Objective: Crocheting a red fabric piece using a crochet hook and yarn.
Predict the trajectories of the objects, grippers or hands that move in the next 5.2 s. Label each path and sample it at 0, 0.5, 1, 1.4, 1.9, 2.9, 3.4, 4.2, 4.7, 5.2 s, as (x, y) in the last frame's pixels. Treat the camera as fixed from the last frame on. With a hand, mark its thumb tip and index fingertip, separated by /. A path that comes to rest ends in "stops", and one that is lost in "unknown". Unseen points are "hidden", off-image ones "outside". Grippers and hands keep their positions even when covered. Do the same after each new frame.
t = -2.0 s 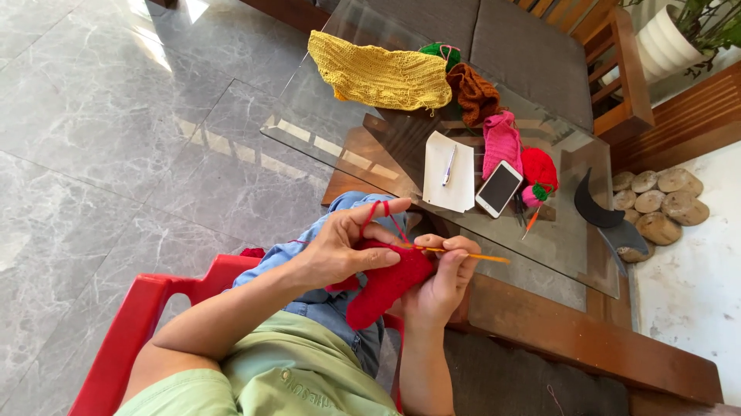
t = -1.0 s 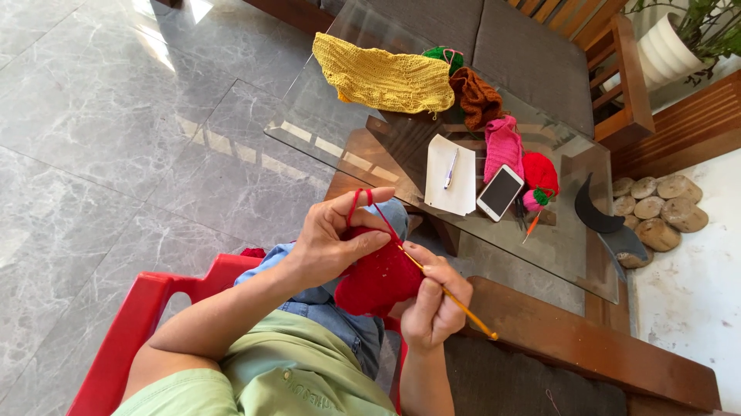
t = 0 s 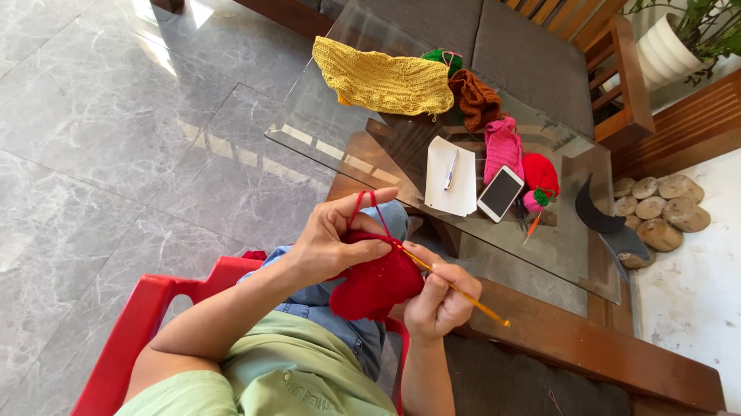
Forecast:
red crocheted fabric piece: (377, 281) (385, 287) (377, 290) (376, 287) (375, 286) (374, 286) (407, 287) (384, 278) (384, 282) (369, 286)
golden-orange crochet hook: (452, 284) (439, 266) (437, 270) (427, 266) (422, 278) (430, 255) (465, 260) (425, 282) (426, 271) (455, 265)
left hand: (390, 253)/(395, 192) (407, 270)/(418, 210) (408, 266)/(412, 197) (404, 262)/(405, 194) (403, 260)/(405, 195) (402, 261)/(411, 222) (368, 221)/(354, 252) (412, 263)/(396, 175) (403, 259)/(383, 176) (395, 269)/(392, 185)
right hand: (442, 277)/(438, 273) (427, 258)/(426, 256) (427, 262)/(425, 258) (413, 258)/(413, 253) (408, 259)/(406, 259) (420, 248)/(415, 248) (470, 259)/(461, 257) (410, 261)/(410, 265) (408, 251)/(409, 248) (449, 259)/(440, 257)

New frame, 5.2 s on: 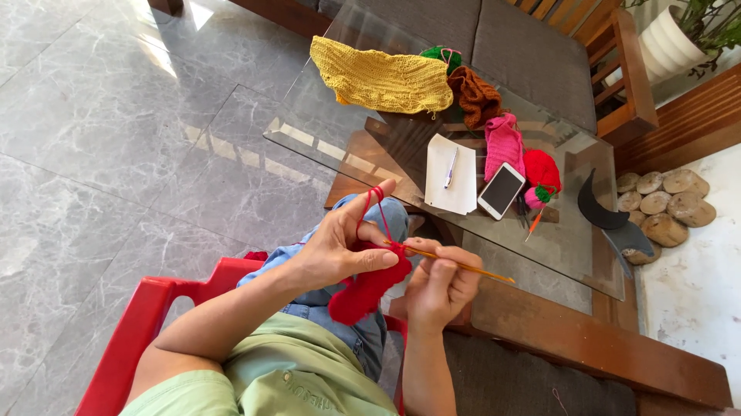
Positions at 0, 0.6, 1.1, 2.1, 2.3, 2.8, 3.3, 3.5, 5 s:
red crocheted fabric piece: (368, 285) (343, 299) (391, 275) (386, 279) (389, 270) (375, 281) (379, 285) (375, 298) (301, 220)
golden-orange crochet hook: (455, 263) (456, 265) (437, 276) (463, 265) (437, 302) (432, 277) (458, 271) (435, 257) (338, 147)
left hand: (394, 268)/(390, 184) (382, 266)/(411, 210) (398, 258)/(406, 193) (391, 255)/(406, 214) (393, 247)/(400, 205) (390, 256)/(399, 205) (388, 246)/(399, 221) (398, 261)/(411, 232) (300, 172)/(307, 180)
right hand: (448, 258)/(440, 255) (464, 268)/(450, 263) (430, 257)/(423, 253) (469, 264)/(459, 261) (430, 273)/(413, 270) (420, 272)/(418, 264) (456, 268)/(448, 264) (437, 259)/(429, 252) (376, 320)/(352, 345)

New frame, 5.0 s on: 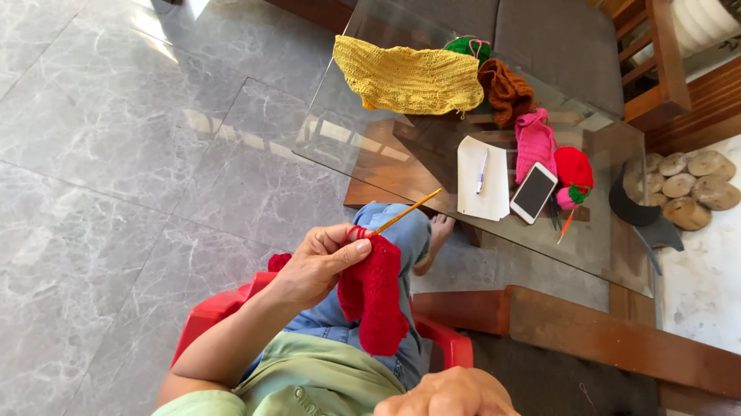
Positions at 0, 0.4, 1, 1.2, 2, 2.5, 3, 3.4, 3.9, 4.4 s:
red crocheted fabric piece: (373, 291) (370, 287) (365, 273) (371, 269) (370, 293) (407, 284) (418, 300) (416, 308) (413, 313) (420, 306)
golden-orange crochet hook: (402, 215) (392, 205) (385, 204) (412, 222) (405, 254) (448, 292) (493, 285) (502, 285) (488, 273) (499, 284)
left hand: (367, 243)/(373, 249) (359, 239)/(365, 248) (355, 238)/(361, 236) (373, 240)/(378, 242) (392, 263)/(389, 213) (424, 264)/(417, 217) (433, 277)/(438, 237) (430, 282)/(444, 249) (431, 285)/(441, 260) (441, 281)/(446, 252)
right hand: outside outside/(484, 412) unknown

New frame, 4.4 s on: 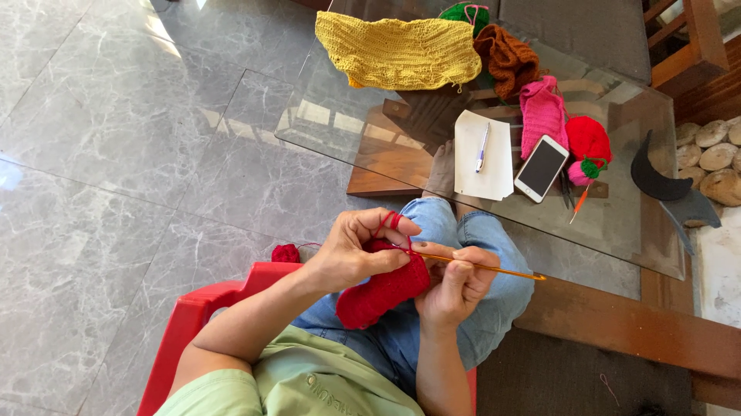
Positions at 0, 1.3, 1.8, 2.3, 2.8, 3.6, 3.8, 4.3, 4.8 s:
red crocheted fabric piece: (383, 288) (393, 287) (407, 291) (394, 287) (397, 286) (393, 291) (389, 291) (382, 290) (382, 289)
golden-orange crochet hook: (475, 265) (457, 260) (478, 260) (472, 276) (461, 268) (456, 269) (461, 266) (487, 275) (472, 262)
left hand: (408, 260)/(415, 228) (417, 255)/(411, 222) (373, 219)/(360, 230) (426, 260)/(390, 156) (430, 266)/(394, 167) (422, 266)/(397, 176) (415, 270)/(393, 177) (410, 272)/(402, 181) (412, 272)/(416, 193)
right hand: (467, 263)/(464, 259) (449, 256)/(443, 251) (485, 259)/(471, 255) (456, 268)/(455, 261) (436, 255)/(438, 248) (437, 261)/(435, 253) (453, 263)/(444, 255) (476, 271)/(466, 264) (464, 261)/(452, 260)

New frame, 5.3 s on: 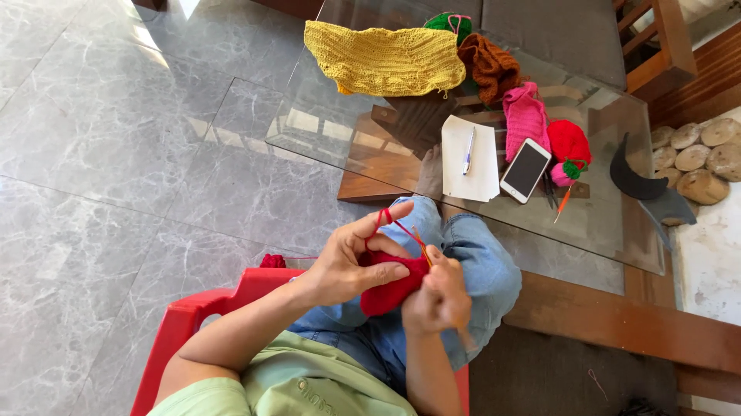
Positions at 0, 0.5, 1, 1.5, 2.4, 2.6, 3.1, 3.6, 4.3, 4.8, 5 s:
red crocheted fabric piece: (391, 288) (385, 287) (386, 274) (395, 281) (392, 291) (394, 292) (393, 290) (382, 286) (389, 287) (388, 297) (408, 289)
golden-orange crochet hook: (447, 297) (461, 259) (446, 304) (472, 301) (457, 264) (461, 281) (456, 272) (474, 278) (477, 284) (452, 270) (479, 265)
left hand: (408, 274)/(409, 204) (397, 265)/(405, 210) (400, 250)/(402, 224) (405, 264)/(407, 210) (391, 240)/(415, 217) (410, 269)/(414, 212) (408, 266)/(409, 214) (397, 263)/(404, 221) (398, 258)/(408, 241) (410, 268)/(414, 232) (391, 245)/(384, 243)
right hand: (430, 275)/(425, 276) (466, 259)/(452, 257) (425, 273)/(414, 270) (453, 288)/(445, 280) (454, 262)/(442, 259) (448, 271)/(442, 267) (443, 264)/(437, 258) (468, 277)/(458, 273) (464, 276)/(456, 274) (440, 259)/(436, 262) (478, 262)/(468, 263)

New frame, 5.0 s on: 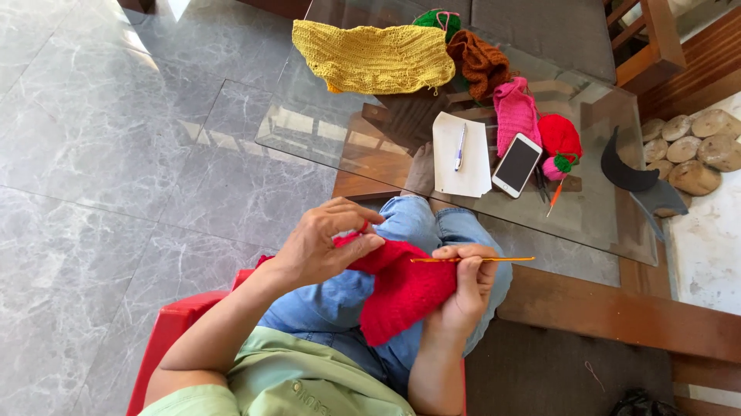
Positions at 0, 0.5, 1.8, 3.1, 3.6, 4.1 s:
red crocheted fabric piece: (402, 285) (391, 293) (367, 298) (404, 284) (400, 288) (397, 284)
golden-orange crochet hook: (472, 260) (461, 285) (475, 272) (474, 295) (463, 269) (451, 290)
left hand: (383, 242)/(376, 240) (412, 266)/(414, 202) (391, 269)/(406, 228) (415, 267)/(384, 172) (407, 267)/(400, 188) (406, 277)/(390, 182)
right hand: (471, 257)/(461, 258) (448, 274)/(450, 271) (472, 273)/(463, 270) (457, 276)/(457, 272) (457, 267)/(465, 267) (436, 271)/(443, 278)

